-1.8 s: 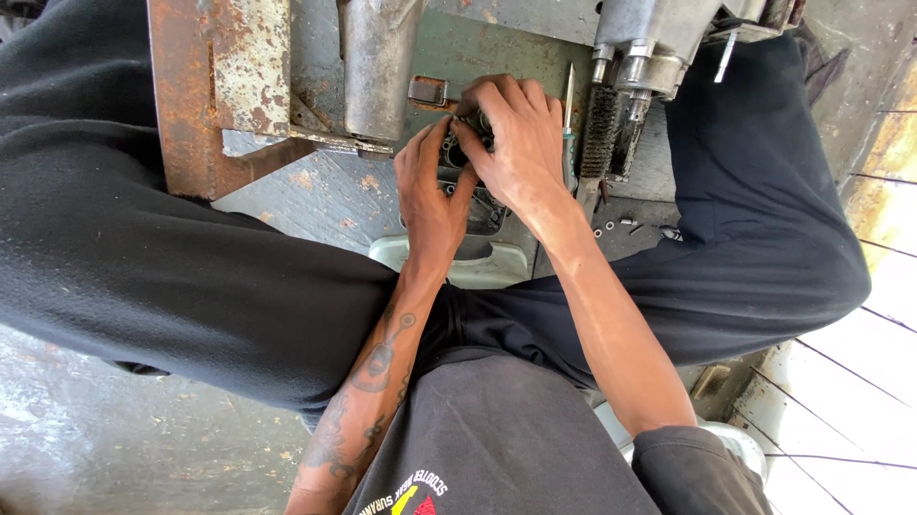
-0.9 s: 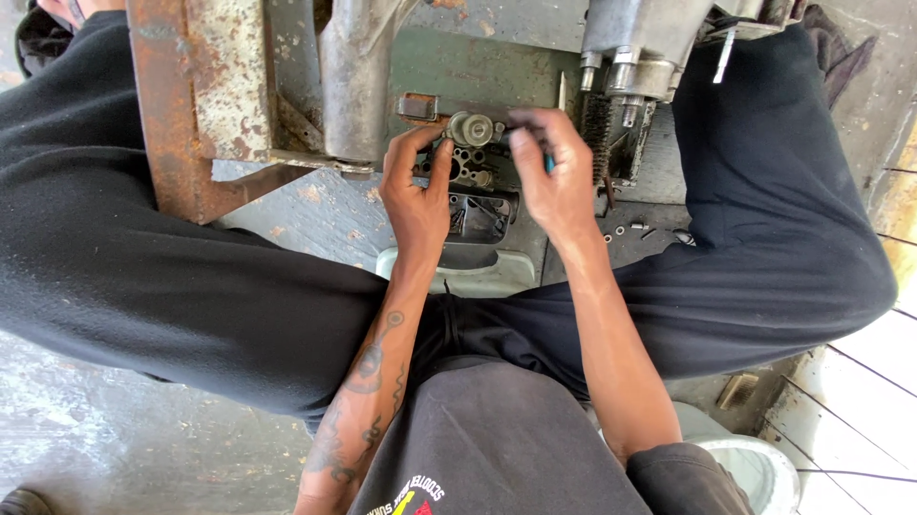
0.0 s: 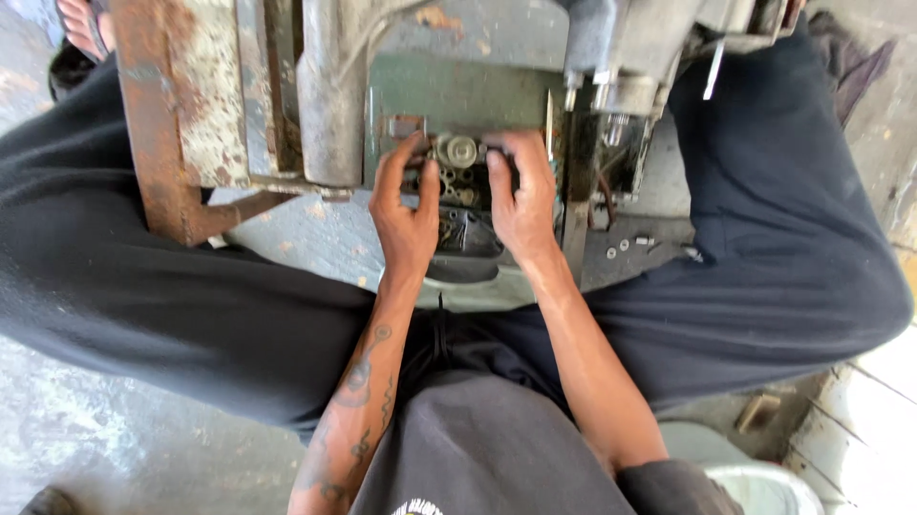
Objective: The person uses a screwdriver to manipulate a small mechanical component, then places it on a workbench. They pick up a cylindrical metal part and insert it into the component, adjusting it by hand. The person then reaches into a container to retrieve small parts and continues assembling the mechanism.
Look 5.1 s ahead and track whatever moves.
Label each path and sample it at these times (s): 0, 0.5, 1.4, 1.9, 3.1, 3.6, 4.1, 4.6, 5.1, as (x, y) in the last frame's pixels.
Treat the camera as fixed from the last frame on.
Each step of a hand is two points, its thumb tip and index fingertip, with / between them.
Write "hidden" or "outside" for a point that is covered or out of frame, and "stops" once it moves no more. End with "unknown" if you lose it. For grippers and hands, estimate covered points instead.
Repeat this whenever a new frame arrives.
small metal carburetor: (458, 167) (455, 167) (453, 167) (455, 167) (427, 179) (423, 183) (431, 185) stops
left hand: (432, 161)/(420, 138) (417, 168)/(421, 154) (424, 164)/(423, 148) (428, 161)/(427, 147) (428, 178)/(416, 147) (427, 180)/(413, 148) (432, 181)/(418, 150) stops
right hand: (494, 153)/(493, 141) (486, 163)/(497, 125) (478, 164)/(492, 142) (478, 165)/(493, 141) (427, 162)/(422, 147) (422, 163)/(423, 147) (432, 170)/(428, 152) (432, 171)/(430, 153) (436, 170)/(436, 150)

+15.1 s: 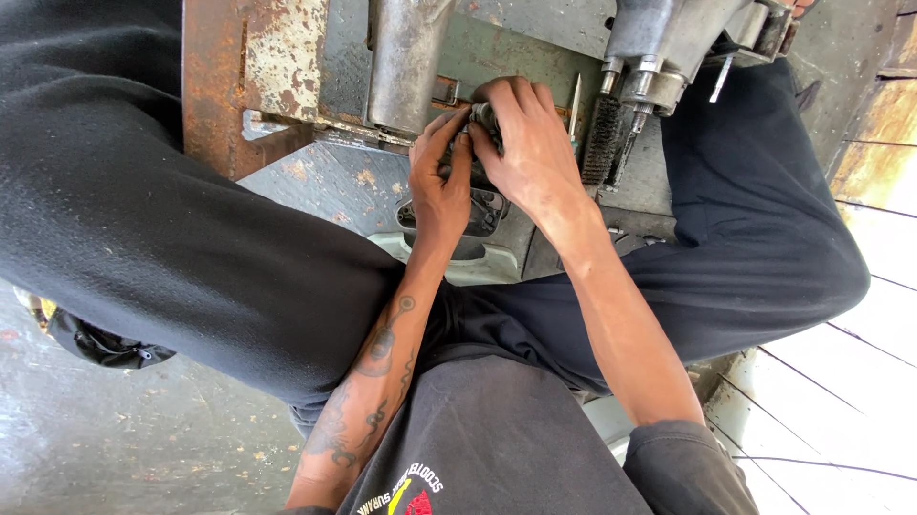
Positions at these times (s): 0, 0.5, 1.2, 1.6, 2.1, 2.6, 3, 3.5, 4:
small metal carburetor: (479, 139) (477, 141) (476, 146) (476, 146) (475, 144) (496, 137) (506, 136) (517, 129) (515, 130)
left hand: (464, 138)/(466, 110) (464, 137)/(465, 111) (464, 139)/(464, 112) (465, 139)/(465, 113) (466, 140)/(465, 113) (469, 136)/(469, 111) (477, 139)/(477, 109) (516, 139)/(522, 91) (515, 140)/(521, 103)
right hand: (477, 130)/(485, 98) (480, 127)/(486, 104) (482, 127)/(486, 105) (481, 126)/(487, 105) (482, 127)/(487, 105) (548, 131)/(562, 96) (548, 137)/(555, 117) (544, 126)/(558, 108) (543, 131)/(562, 95)

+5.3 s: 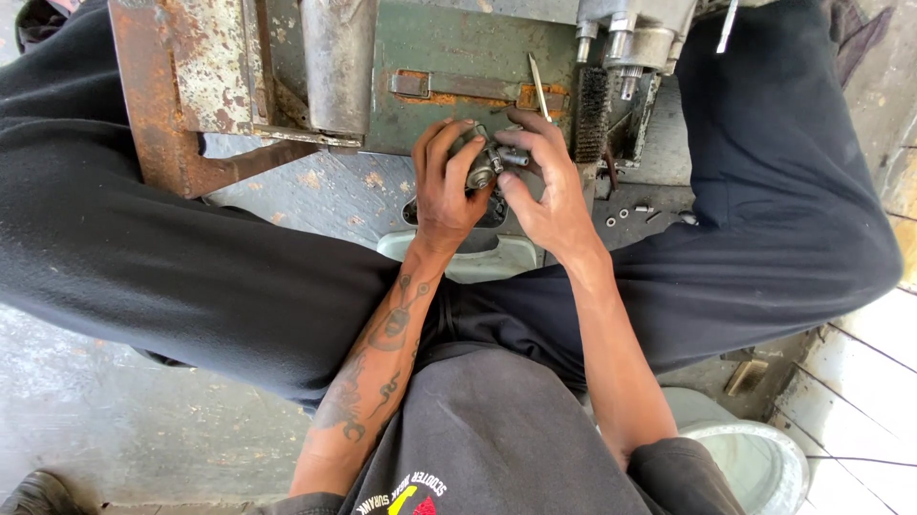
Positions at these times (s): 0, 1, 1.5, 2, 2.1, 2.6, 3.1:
left hand: (488, 168)/(480, 140) (496, 168)/(475, 151) (502, 172)/(474, 156) (494, 162)/(470, 146) (493, 163)/(470, 145) (502, 171)/(456, 144) (488, 181)/(463, 116)
right hand: (505, 179)/(499, 135) (492, 184)/(498, 149) (493, 192)/(500, 158) (490, 177)/(507, 133) (488, 179)/(498, 135) (488, 190)/(495, 158) (486, 176)/(493, 145)

